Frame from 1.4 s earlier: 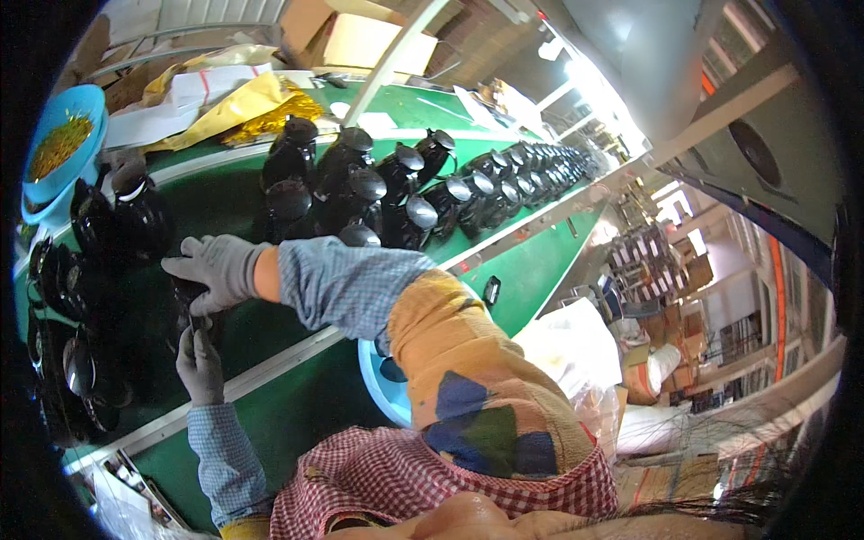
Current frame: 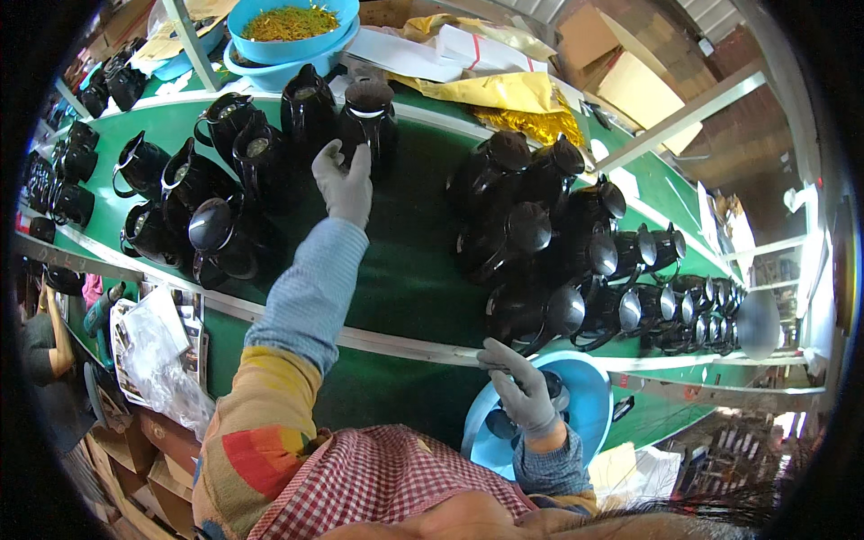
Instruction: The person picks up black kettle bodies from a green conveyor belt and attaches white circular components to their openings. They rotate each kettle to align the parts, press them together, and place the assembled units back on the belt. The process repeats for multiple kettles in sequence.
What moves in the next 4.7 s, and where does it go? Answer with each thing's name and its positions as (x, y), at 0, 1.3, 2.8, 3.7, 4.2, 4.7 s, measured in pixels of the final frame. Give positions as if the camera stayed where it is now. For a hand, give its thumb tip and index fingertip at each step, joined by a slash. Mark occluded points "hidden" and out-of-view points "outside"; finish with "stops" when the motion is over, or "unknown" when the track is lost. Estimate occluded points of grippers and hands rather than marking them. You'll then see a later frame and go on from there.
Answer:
black kettle: (367, 130) (418, 314) (428, 315) (434, 227) stops
round black kettle lid: hidden hidden hidden hidden (556, 403) (266, 141)
round black kettle lid: hidden hidden hidden hidden (473, 412) (181, 165)
left hand: (362, 150)/(342, 144) (421, 346)/(411, 344) (438, 353)/(430, 348) (495, 397)/(514, 390) (463, 422)/(486, 399) (188, 171)/(184, 134)
right hand: (490, 377)/(485, 343) (455, 343)/(472, 274) (474, 309)/(501, 277) (496, 427)/(511, 403) (557, 422)/(558, 385) (261, 153)/(289, 117)

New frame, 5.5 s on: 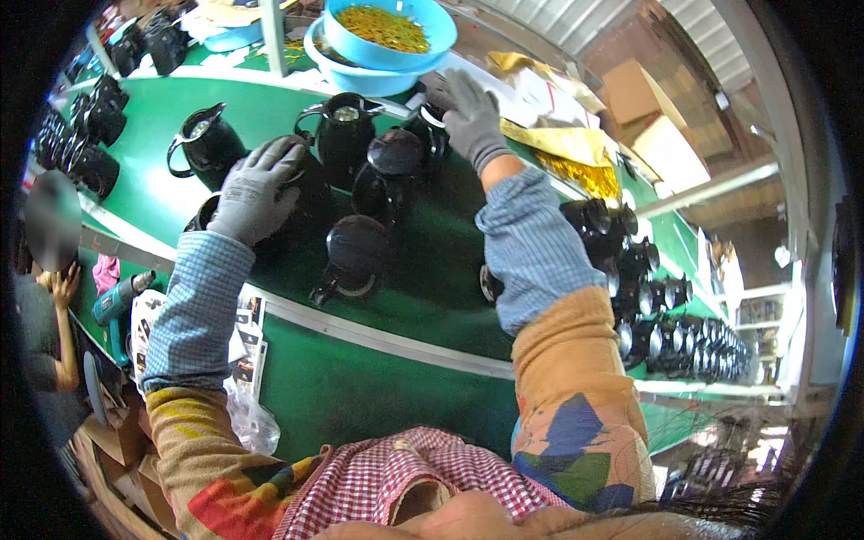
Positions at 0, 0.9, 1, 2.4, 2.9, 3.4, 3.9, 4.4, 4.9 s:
round black kettle lid: (436, 94) hidden hidden hidden hidden hidden (458, 116) stops
round black kettle lid: (281, 154) hidden hidden (305, 165) stops
round black kettle lid: hidden hidden hidden (336, 95) (346, 99) (356, 103) (367, 107) stops
round black kettle lid: hidden hidden hidden hidden (214, 104) (202, 124) stops
round black kettle lid: hidden (579, 402) (579, 402) hidden hidden hidden (231, 221) stops
left hand: (285, 187)/(296, 144) (565, 395)/(572, 379) (563, 400)/(571, 383) (252, 233)/(239, 174) (261, 233)/(247, 176) (258, 227)/(237, 169) (366, 299)/(367, 286) (372, 296)/(377, 298) (376, 298)/(381, 298)
right hand: (445, 111)/(448, 71) (539, 450)/(553, 429) (539, 454)/(552, 432) (330, 87)/(345, 74) (202, 102)/(229, 81) (276, 187)/(298, 142) (399, 279)/(370, 212) (410, 275)/(350, 237) (420, 263)/(356, 259)

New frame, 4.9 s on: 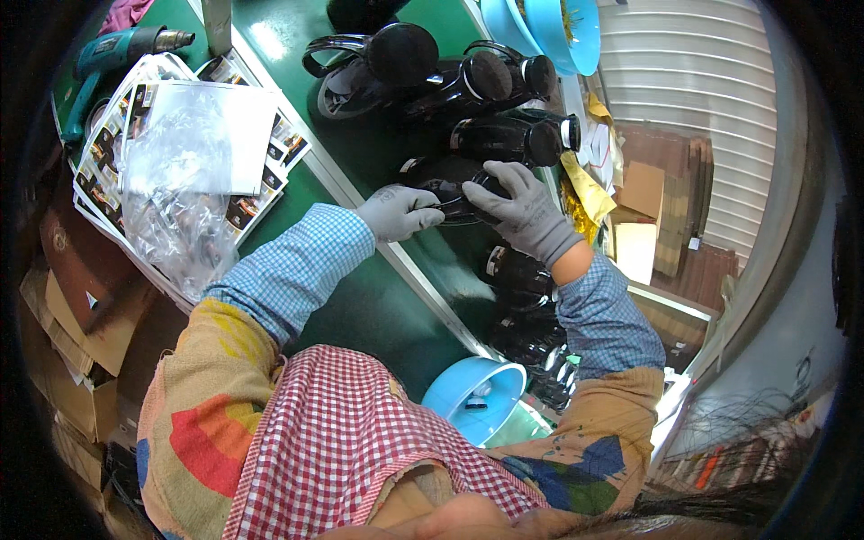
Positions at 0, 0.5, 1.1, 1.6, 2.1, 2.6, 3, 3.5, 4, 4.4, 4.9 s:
black kettle: (452, 189) (457, 193) (457, 195) (459, 198) (498, 298) (527, 327) (519, 327) stops
black kettle: (504, 140) (504, 140) (504, 140) (504, 140) (504, 140) (504, 140) (504, 140) (495, 167) (489, 180) stops
round black kettle lid: (544, 143) (544, 143) (544, 143) (544, 143) (544, 143) (544, 143) (544, 143) (536, 164) (529, 184) (527, 187) (533, 190)
left hand: (439, 218)/(433, 219) (440, 218)/(432, 220) (444, 217)/(430, 223) (438, 225)/(430, 222) (461, 311)/(456, 306) (504, 331)/(498, 319) (494, 208)/(489, 182) (494, 203)/(493, 198) (489, 215)/(487, 213) (492, 216)/(490, 212) (493, 218)/(486, 218)
right hand: (493, 216)/(466, 182) (485, 192)/(511, 151) (482, 222)/(498, 164) (465, 205)/(509, 177) (593, 324)/(590, 302) (552, 361)/(558, 347) (553, 228)/(573, 200) (523, 183)/(537, 135) (521, 209)/(520, 155) (523, 213)/(514, 164) (533, 190)/(550, 149)

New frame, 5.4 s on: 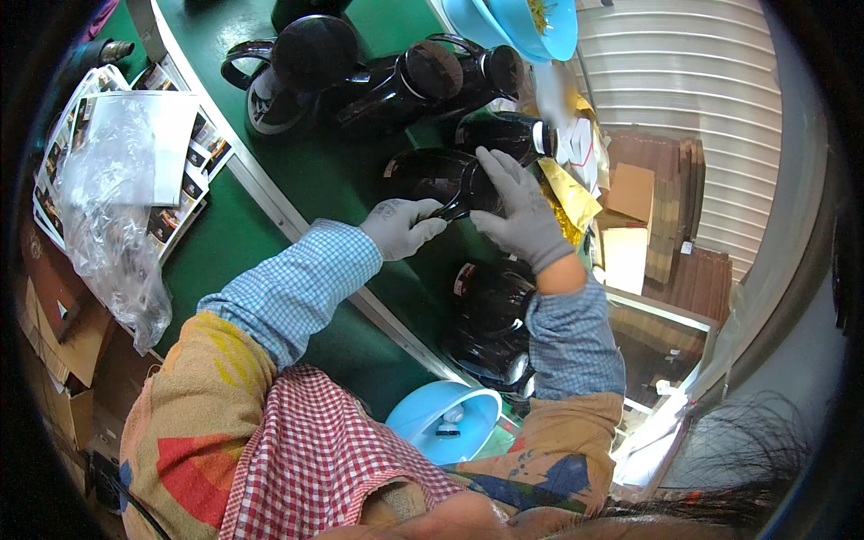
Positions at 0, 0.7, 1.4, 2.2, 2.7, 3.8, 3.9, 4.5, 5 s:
black kettle: (439, 182) (449, 200) (528, 242) (552, 250) (552, 250) hidden hidden hidden hidden
black kettle: (505, 135) (505, 135) (506, 138) (453, 231) (452, 236) (485, 248) (482, 250) hidden hidden
black kettle: (400, 90) (400, 90) (400, 90) (400, 90) (400, 90) (400, 90) (405, 107) (413, 209) (426, 239)
round black kettle lid: (485, 186) (488, 207) hidden hidden hidden hidden hidden hidden hidden
round black kettle lid: (547, 138) (547, 138) (547, 138) (495, 236) (487, 244) hidden hidden hidden hidden
round black kettle lid: (432, 70) (432, 70) (432, 70) (432, 70) (432, 70) (432, 70) (432, 70) (471, 201) (487, 257)
left hand: (440, 223)/(437, 221) (436, 253)/(436, 235) (502, 173)/(493, 164) (436, 265)/(424, 262) (425, 267)/(419, 259) (366, 171)/(345, 119) (373, 164)/(355, 119) (395, 228)/(394, 225) (415, 265)/(418, 253)
right hand: (472, 210)/(492, 147) (472, 213)/(506, 187) (548, 217)/(570, 204) (473, 251)/(503, 202) (498, 249)/(514, 221) (501, 228)/(529, 189) (470, 180)/(505, 128) (464, 229)/(468, 167) (467, 283)/(477, 215)

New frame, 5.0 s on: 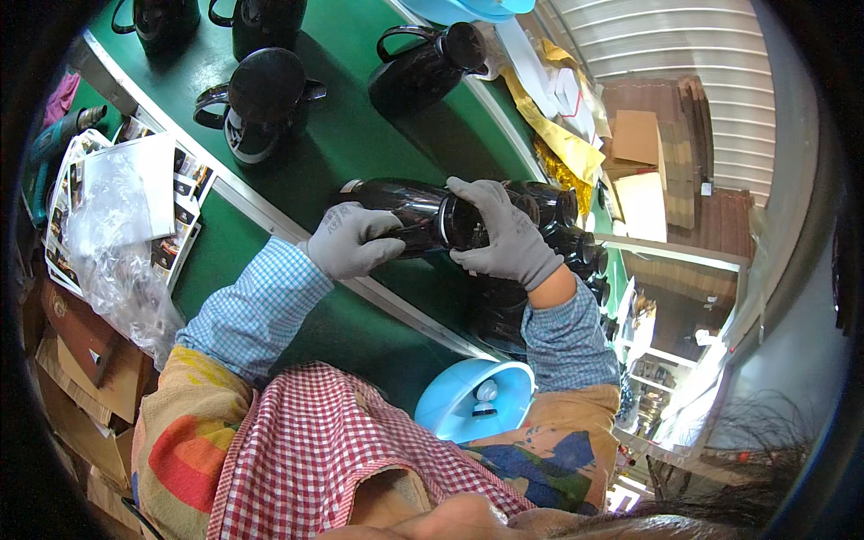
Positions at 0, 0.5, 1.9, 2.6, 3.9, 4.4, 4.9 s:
black kettle: (409, 216) (402, 219) (395, 211) (498, 225) stops
black kettle: (421, 72) (421, 72) (421, 72) (445, 89) (452, 232) (435, 236) (438, 250)
round black kettle lid: (466, 221) (460, 220) (446, 181) hidden hidden hidden hidden
round black kettle lid: (464, 46) (464, 46) (464, 46) (475, 70) hidden hidden hidden
left hand: (398, 243)/(403, 232) (399, 250)/(393, 246) (416, 259)/(408, 246) (423, 83)/(417, 59) (388, 226)/(391, 201) (374, 215)/(373, 199) (382, 228)/(385, 209)
right hand: (460, 254)/(453, 181) (438, 231)/(467, 191) (426, 187)/(450, 151) (500, 126)/(538, 93) (447, 204)/(478, 172) (406, 224)/(430, 165) (405, 211)/(435, 178)

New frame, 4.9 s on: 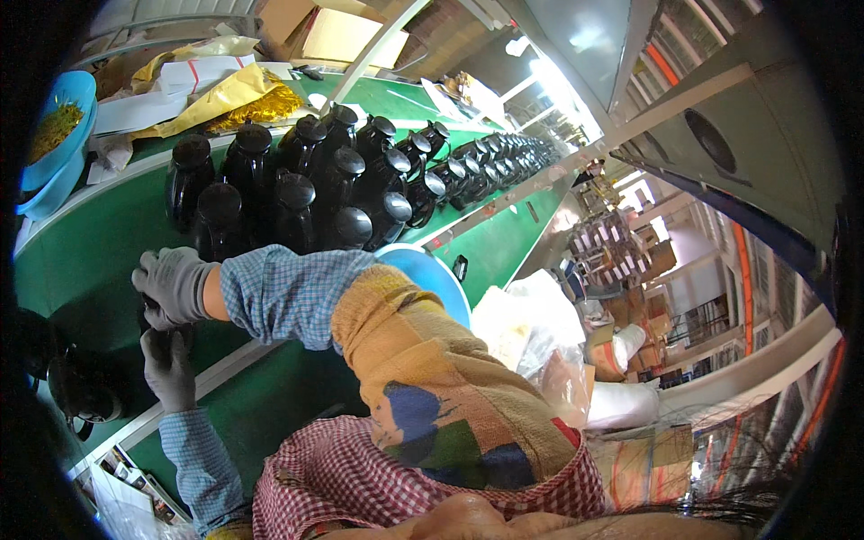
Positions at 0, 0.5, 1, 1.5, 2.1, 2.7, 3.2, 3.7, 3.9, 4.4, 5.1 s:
black kettle: (165, 324) (183, 323) (259, 274) stops
black kettle: (88, 387) (88, 387) (88, 387) (96, 362) (143, 342) (144, 338) (140, 342) (150, 335) (148, 339) (172, 334) (154, 208)
round black kettle lid: hidden (187, 307) (265, 256) hidden hidden hidden hidden hidden hidden hidden hidden
round black kettle lid: (64, 383) (64, 383) (64, 383) (82, 342) (149, 293) (156, 301) (158, 292) (160, 284) (155, 291) (191, 275) (162, 177)
left hand: (173, 335)/(161, 325) (189, 358)/(177, 338) (253, 294)/(237, 277) (96, 408)/(84, 397) (160, 364)/(150, 351) (153, 368)/(147, 352) (136, 361)/(135, 345) (171, 357)/(162, 346) (168, 359)/(162, 349) (206, 345)/(197, 345) (172, 240)/(161, 233)
right hand: (154, 319)/(146, 274) (291, 229)/(274, 205) (360, 296)/(343, 282) (139, 390)/(95, 341) (156, 330)/(107, 297) (167, 319)/(112, 325) (159, 325)/(110, 335) (129, 302)/(114, 258) (160, 298)/(144, 250) (159, 289)/(170, 246) (291, 325)/(269, 302)

